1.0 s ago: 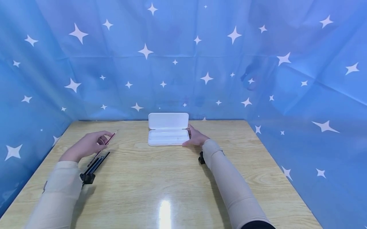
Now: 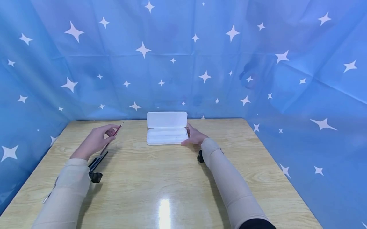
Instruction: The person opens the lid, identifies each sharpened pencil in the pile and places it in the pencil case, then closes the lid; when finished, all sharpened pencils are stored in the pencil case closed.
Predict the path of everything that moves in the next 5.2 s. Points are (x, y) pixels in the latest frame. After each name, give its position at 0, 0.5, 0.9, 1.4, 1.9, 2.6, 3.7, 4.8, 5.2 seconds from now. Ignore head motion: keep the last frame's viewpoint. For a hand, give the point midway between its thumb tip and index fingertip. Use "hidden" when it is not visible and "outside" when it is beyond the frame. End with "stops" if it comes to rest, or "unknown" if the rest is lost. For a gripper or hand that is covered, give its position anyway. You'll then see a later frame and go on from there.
red pencil: (112, 139) (118, 135) (125, 132) (130, 128) (135, 123) (144, 118) (151, 121) (170, 130) (169, 134)
left hand: (121, 133) (126, 128) (132, 126) (137, 121) (140, 117) (148, 113) (157, 117) (172, 129) (171, 129)

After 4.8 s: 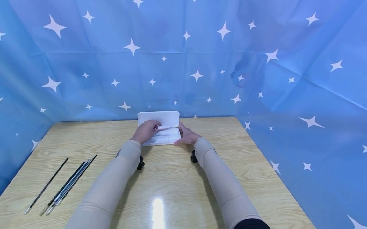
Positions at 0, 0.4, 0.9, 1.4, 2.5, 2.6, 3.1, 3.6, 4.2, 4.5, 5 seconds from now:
left hand: (164, 129) (163, 129) (149, 128) (131, 132) (104, 144) (102, 145) (93, 152) (86, 163) (84, 168) stops

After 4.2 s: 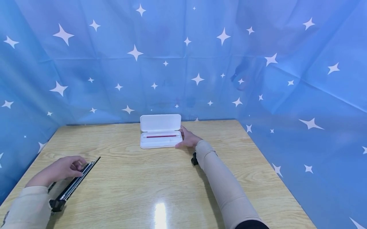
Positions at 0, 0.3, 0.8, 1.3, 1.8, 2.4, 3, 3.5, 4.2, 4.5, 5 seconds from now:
black pencil: (73, 183) (73, 183) (73, 183) (73, 183) (73, 183) (76, 181) (75, 182) (73, 182) (75, 174) (78, 169) (84, 161)
left hand: (88, 169) (87, 169) (87, 170) (89, 170) (88, 169) (91, 175) (89, 178) (86, 175) (88, 165) (89, 160) (95, 153)

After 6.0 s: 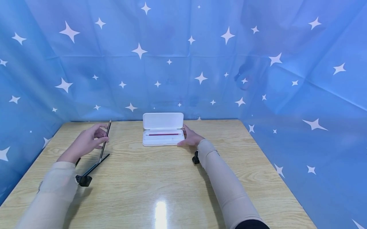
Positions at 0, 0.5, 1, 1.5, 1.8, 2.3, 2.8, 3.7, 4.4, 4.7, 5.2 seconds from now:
black pencil: (106, 140) (115, 132) (123, 126) (131, 122) (134, 120) (140, 119) (144, 123) (161, 128) (163, 131) stops
left hand: (113, 133) (120, 126) (128, 119) (136, 117) (139, 115) (145, 115) (150, 118) (166, 130) (165, 130) (157, 129) (137, 131)

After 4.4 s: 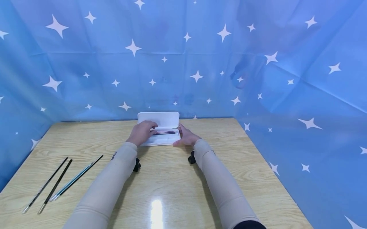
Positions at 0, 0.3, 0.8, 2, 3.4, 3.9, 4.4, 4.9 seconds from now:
teal pencil: (73, 181) (73, 181) (73, 181) (73, 181) (71, 183) (70, 178) (68, 172) (76, 163)
left hand: (161, 130) (152, 129) (132, 131) (95, 167) (88, 170) (90, 164) (90, 156) (93, 150)

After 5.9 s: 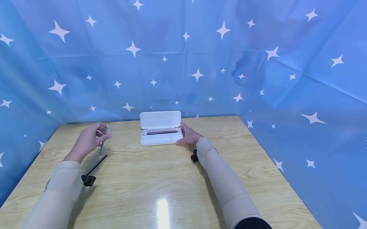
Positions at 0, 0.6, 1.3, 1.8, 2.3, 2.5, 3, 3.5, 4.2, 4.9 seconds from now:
teal pencil: (103, 141) (115, 133) (133, 126) (139, 124) (143, 123) (143, 123) (146, 124) (154, 127) (158, 134) (158, 134)
left hand: (113, 132) (124, 126) (140, 120) (145, 118) (149, 119) (150, 120) (154, 122) (160, 128) (152, 116) (151, 119)

